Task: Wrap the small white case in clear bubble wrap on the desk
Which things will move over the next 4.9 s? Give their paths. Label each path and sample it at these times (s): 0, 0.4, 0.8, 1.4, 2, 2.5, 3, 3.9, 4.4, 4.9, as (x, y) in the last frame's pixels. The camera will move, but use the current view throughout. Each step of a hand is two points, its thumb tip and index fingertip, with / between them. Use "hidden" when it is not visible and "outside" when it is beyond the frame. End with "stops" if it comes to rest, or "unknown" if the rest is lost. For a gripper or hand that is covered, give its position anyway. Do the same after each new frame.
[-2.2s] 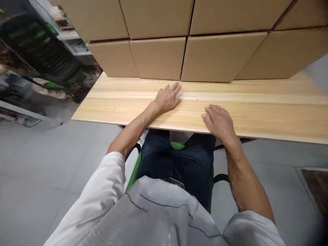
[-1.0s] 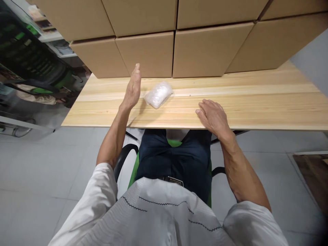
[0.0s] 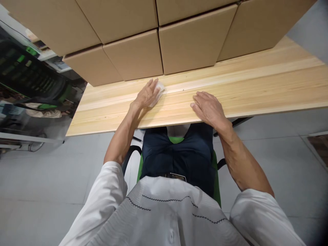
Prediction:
clear bubble wrap sheet: (157, 91) (157, 91) (157, 91) (153, 91) (149, 95) (155, 91) (157, 89) (151, 92) (155, 94) (164, 97)
left hand: (162, 89)/(160, 82) (162, 93)/(154, 78) (158, 102)/(146, 85) (155, 99)/(143, 82) (155, 100)/(147, 90) (154, 102)/(146, 90) (162, 98)/(153, 83) (150, 86)/(150, 87) (155, 89)/(154, 93) (156, 98)/(154, 88)
right hand: (192, 104)/(190, 99) (191, 105)/(189, 99) (192, 105)/(190, 98) (169, 95)/(165, 86) (155, 94)/(151, 87) (166, 88)/(162, 83) (168, 94)/(165, 97) (160, 100)/(156, 84) (163, 90)/(163, 80) (177, 74)/(173, 82)

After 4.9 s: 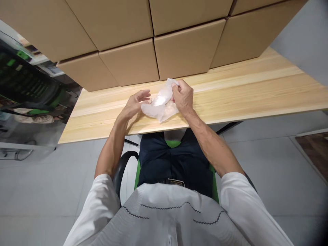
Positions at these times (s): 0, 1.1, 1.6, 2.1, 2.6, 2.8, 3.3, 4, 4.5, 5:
clear bubble wrap sheet: (161, 104) (165, 105) (156, 112) (158, 114) (155, 113) (156, 113) (155, 113) (155, 112) (161, 114) (159, 110)
small white case: hidden hidden (155, 102) (152, 101) (148, 100) (147, 100) (147, 95) (144, 94) (146, 97) (148, 96)
left hand: (154, 103)/(152, 93) (159, 106)/(157, 105) (149, 102)/(150, 98) (156, 106)/(154, 101) (143, 97)/(142, 103) (140, 98)/(142, 101) (146, 102)/(145, 102) (138, 96)/(135, 101) (135, 101)/(134, 102) (133, 96)/(131, 98)
right hand: (173, 80)/(169, 88) (188, 71)/(183, 79) (165, 102)/(164, 107) (164, 104)/(162, 107) (165, 103)/(165, 107) (166, 103)/(167, 107) (166, 103)/(166, 106) (168, 101)/(167, 106) (178, 107)/(177, 110) (180, 112)/(180, 112)

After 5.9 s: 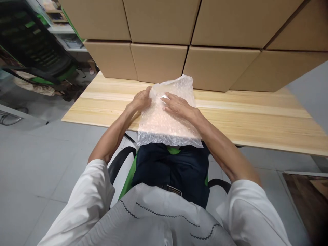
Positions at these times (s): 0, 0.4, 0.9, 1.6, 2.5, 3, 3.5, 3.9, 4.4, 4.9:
clear bubble wrap sheet: (168, 113) (168, 115) (169, 114) (169, 115) (169, 113) (170, 115) (168, 114) (169, 114) (179, 112) (182, 110)
small white case: (165, 98) (170, 99) (173, 99) hidden hidden (176, 103) stops
left hand: (149, 101)/(153, 88) (149, 86)/(146, 94) (157, 88)/(152, 89) (166, 83)/(159, 88) (157, 73)/(154, 74) (164, 99)/(165, 93) (166, 99)/(165, 90) (163, 99)/(162, 90) (162, 111)/(163, 102) (161, 106)/(162, 97)

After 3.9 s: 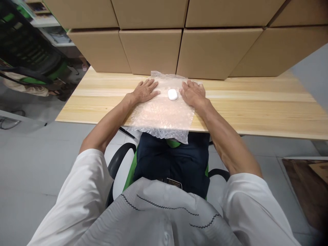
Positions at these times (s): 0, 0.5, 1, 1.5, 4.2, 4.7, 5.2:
clear bubble wrap sheet: (166, 107) (176, 105) (180, 103) (183, 104) (187, 104) stops
left hand: (159, 92)/(157, 83) (158, 105)/(159, 96) (157, 100)/(158, 90) (173, 107)/(173, 97) (173, 94)/(170, 84) (173, 98)/(166, 86) (164, 96)/(157, 86)
right hand: (181, 89)/(182, 83) (195, 93)/(205, 92) (202, 92)/(214, 92) (182, 89)/(178, 88) (189, 86)/(184, 87) (195, 87)/(193, 84) (210, 89)/(213, 83)

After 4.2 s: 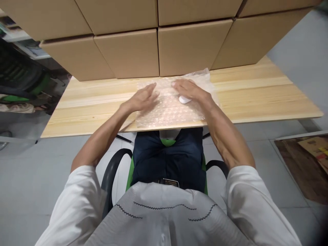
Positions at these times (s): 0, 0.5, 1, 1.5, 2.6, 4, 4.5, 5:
clear bubble wrap sheet: (173, 103) (174, 101) (174, 101) (174, 101) (174, 101) (178, 105) (185, 104) (189, 105)
small white case: (184, 99) (184, 99) (184, 99) (184, 99) (184, 99) (187, 101) (162, 107) (163, 110)
left hand: (158, 94)/(155, 85) (160, 98)/(152, 87) (151, 98)/(143, 88) (160, 109)/(158, 98) (154, 118)/(151, 104) (147, 127)/(154, 118) (154, 126)/(161, 123) (153, 122)/(158, 117)
right hand: (174, 84)/(170, 86) (180, 84)/(178, 82) (194, 85)/(197, 78) (157, 116)/(155, 103) (210, 119)/(212, 105) (192, 105)/(187, 103) (162, 110)/(163, 106) (163, 107)/(165, 110)

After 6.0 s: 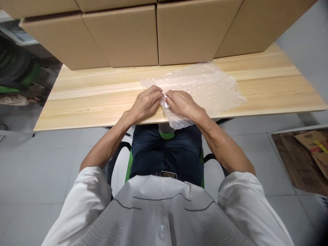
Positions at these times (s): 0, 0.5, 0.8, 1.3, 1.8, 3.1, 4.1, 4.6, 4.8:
small white case: (167, 103) (167, 104) (167, 106) (167, 106) (167, 105) (171, 106) (176, 108) (180, 105) (180, 104)
left hand: (161, 99)/(163, 102) (162, 98)/(162, 102) (164, 99)/(164, 102) (163, 99)/(165, 102) (164, 98)/(164, 103) (165, 109)/(171, 104) (170, 106)/(176, 107) (166, 100)/(167, 104) (166, 98)/(167, 102)
right hand: (166, 98)/(166, 101) (169, 100)/(167, 106) (170, 101)/(168, 107) (173, 93)/(169, 94) (165, 118)/(163, 110) (180, 112)/(175, 106) (180, 113)/(181, 112) (183, 109)/(182, 110) (185, 107)/(183, 104)

